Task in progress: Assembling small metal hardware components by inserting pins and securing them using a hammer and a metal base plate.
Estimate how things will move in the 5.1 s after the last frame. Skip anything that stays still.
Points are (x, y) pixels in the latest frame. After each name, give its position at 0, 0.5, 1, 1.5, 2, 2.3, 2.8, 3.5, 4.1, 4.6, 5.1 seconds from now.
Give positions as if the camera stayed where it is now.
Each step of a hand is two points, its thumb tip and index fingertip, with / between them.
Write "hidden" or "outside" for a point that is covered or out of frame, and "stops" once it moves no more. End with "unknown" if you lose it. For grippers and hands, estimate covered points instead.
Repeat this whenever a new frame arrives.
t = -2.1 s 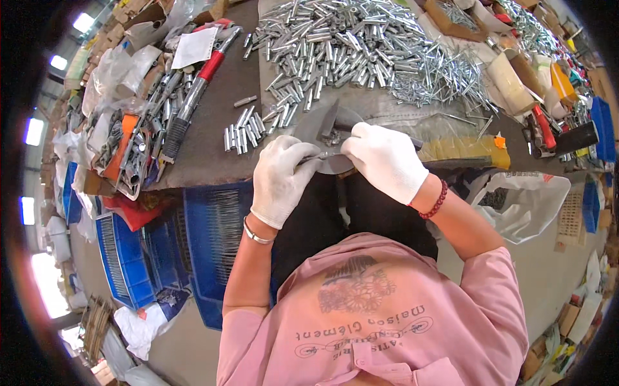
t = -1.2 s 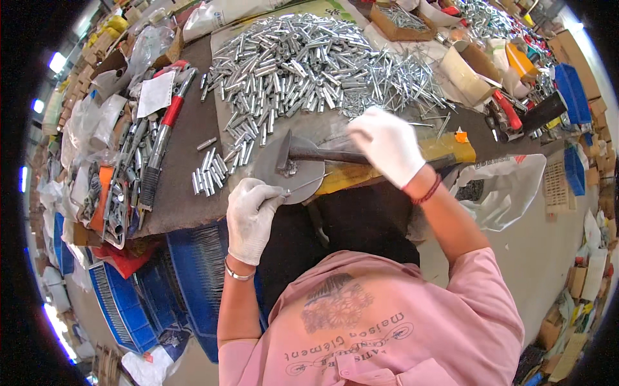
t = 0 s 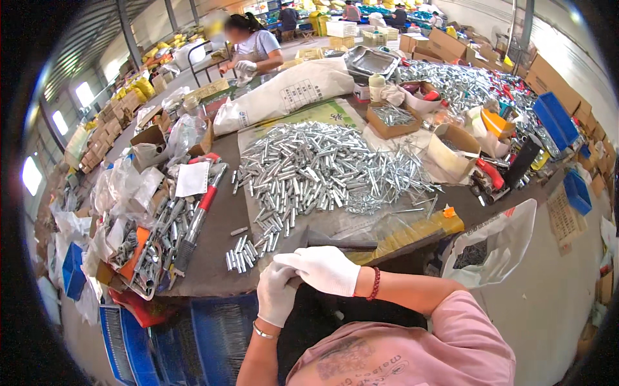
hammer with dark handle: (324, 244) (324, 244) (324, 244) (324, 244) (326, 262) (322, 258) (326, 250) stops
short silver metal socket: hidden hidden hidden hidden (306, 275) (305, 271) (305, 279) (305, 276) (288, 276) (238, 334) hidden
thin metal rod: hidden hidden hidden hidden (325, 271) (321, 266) (324, 275) (321, 294) (308, 296) (260, 346) hidden
left hand: (300, 278)/(298, 273) (306, 277)/(304, 270) (306, 275)/(303, 268) (309, 279)/(307, 276) (306, 279)/(302, 276) (304, 275)/(300, 273) (306, 283)/(305, 278) (304, 290)/(289, 270) (288, 288)/(282, 272) (247, 341)/(236, 334) (242, 371)/(234, 370)
right hand: (299, 270)/(285, 261) (308, 275)/(285, 259) (311, 271)/(286, 258) (344, 250)/(333, 240) (351, 273)/(327, 261) (346, 267)/(325, 250) (338, 275)/(344, 269) (327, 306)/(321, 300) (318, 310)/(311, 300) (350, 259)/(337, 241) (351, 245)/(342, 232)

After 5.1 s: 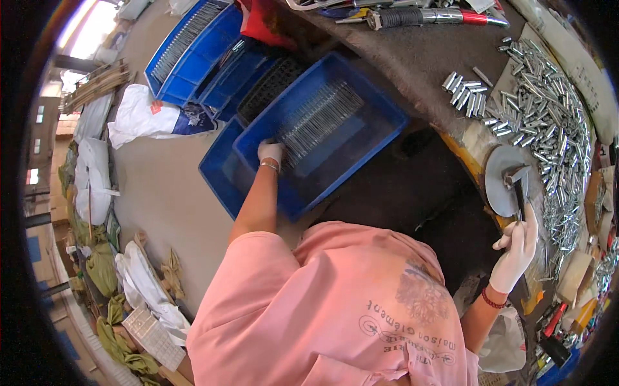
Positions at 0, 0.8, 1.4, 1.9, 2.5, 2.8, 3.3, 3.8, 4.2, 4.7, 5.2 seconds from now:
left hand: (283, 147)/(276, 139) (370, 83)/(373, 66) (438, 86)/(455, 78) (433, 101)/(451, 82) (485, 114)/(491, 112) (466, 84)/(476, 80) (448, 73)/(449, 63) (448, 73)/(448, 63) (452, 70)/(449, 58) (444, 64)/(448, 53) (479, 185)/(486, 180)
right hand: (521, 224)/(526, 204) (502, 229)/(502, 227) (510, 234)/(506, 228) (510, 233)/(505, 225) (503, 228)/(500, 221) (506, 227)/(504, 221) (506, 217)/(504, 212) (586, 254)/(600, 248) (567, 261)/(566, 257) (555, 252)/(553, 253) (504, 219)/(502, 219)

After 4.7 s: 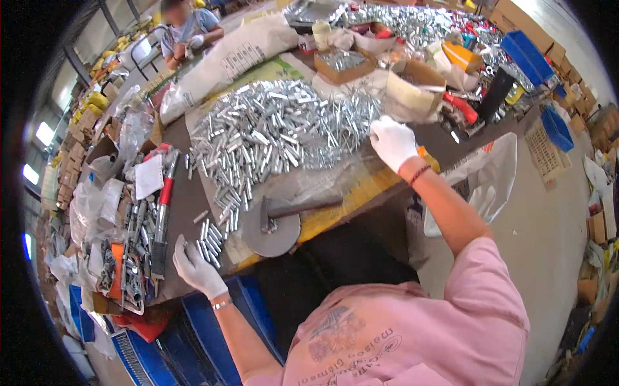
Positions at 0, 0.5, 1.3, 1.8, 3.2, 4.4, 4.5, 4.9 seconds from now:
thin metal rod: hidden hidden (282, 242) (284, 234) (293, 233) (287, 238) (283, 241) (281, 239)
left hand: (187, 245)/(180, 238) (272, 249)/(268, 243) (270, 252)/(266, 249) (272, 245)/(268, 242) (270, 254)/(265, 249) stops
right hand: (372, 134)/(375, 136) (305, 227)/(306, 229) (293, 237)/(294, 236) (298, 226)/(298, 227) (325, 172)/(325, 172) (302, 229)/(298, 226) (297, 235)/(297, 233) (293, 234)/(293, 232)

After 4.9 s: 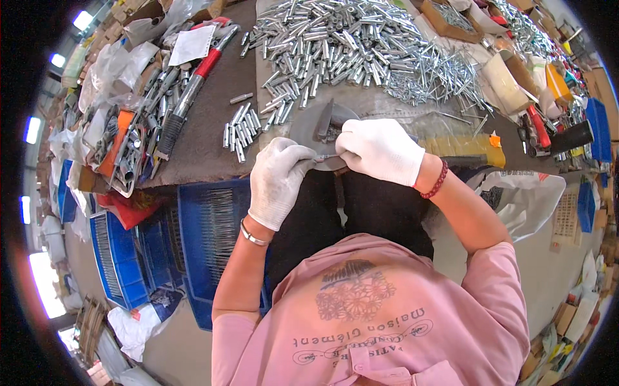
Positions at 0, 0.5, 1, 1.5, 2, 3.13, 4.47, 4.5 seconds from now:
hammer with dark handle: (339, 125) (339, 125) (339, 125) (339, 125) (339, 125) (339, 125) (351, 129) (351, 131)
right hand: (347, 155)/(348, 154) (340, 161)/(341, 160) (398, 109)/(399, 109) (336, 159)/(334, 156) (339, 148)/(338, 144) (328, 159)/(327, 156) (368, 146)/(352, 120) (366, 145)/(351, 120)

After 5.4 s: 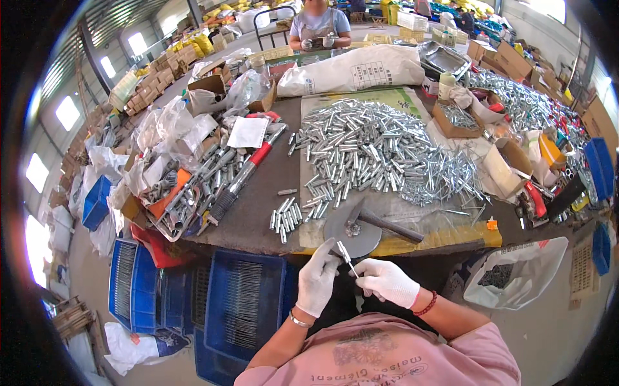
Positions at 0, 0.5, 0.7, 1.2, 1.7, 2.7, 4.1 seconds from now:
short silver metal socket: (343, 251) (332, 258) (318, 262) (218, 312) (220, 333) hidden hidden
thin metal rod: (353, 269) (342, 280) (331, 286) (239, 325) hidden hidden hidden
left hand: (335, 262)/(334, 241) (334, 271)/(321, 247) (318, 275)/(310, 254) (226, 315)/(224, 314) (225, 338)/(223, 334) (213, 312)/(215, 312) (333, 247)/(334, 240)
right hand: (358, 282)/(352, 277) (345, 294)/(341, 284) (341, 296)/(336, 278) (379, 243)/(371, 237) (392, 227)/(383, 221) (383, 238)/(376, 233) (373, 241)/(372, 238)

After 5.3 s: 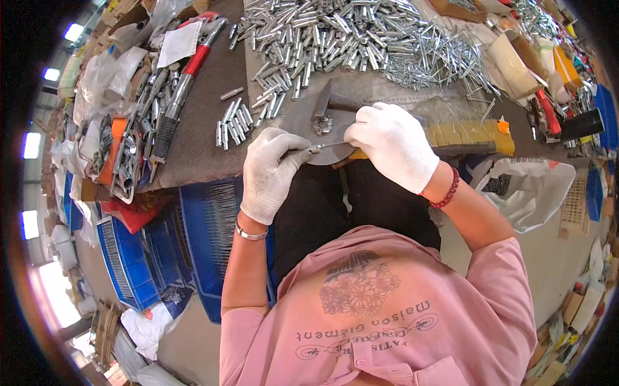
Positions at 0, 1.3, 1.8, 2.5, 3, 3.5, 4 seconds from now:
left hand: (306, 156)/(303, 147) (307, 163)/(303, 157) (309, 155)/(312, 151) (324, 142)/(321, 140) (321, 143)/(320, 139) (319, 142)/(320, 137) (316, 140)/(316, 134)
right hand: (360, 141)/(356, 141) (427, 91)/(424, 86) (416, 90)/(416, 90) (359, 119)/(356, 117) (346, 128)/(330, 112) (342, 130)/(323, 114) (333, 130)/(305, 113)

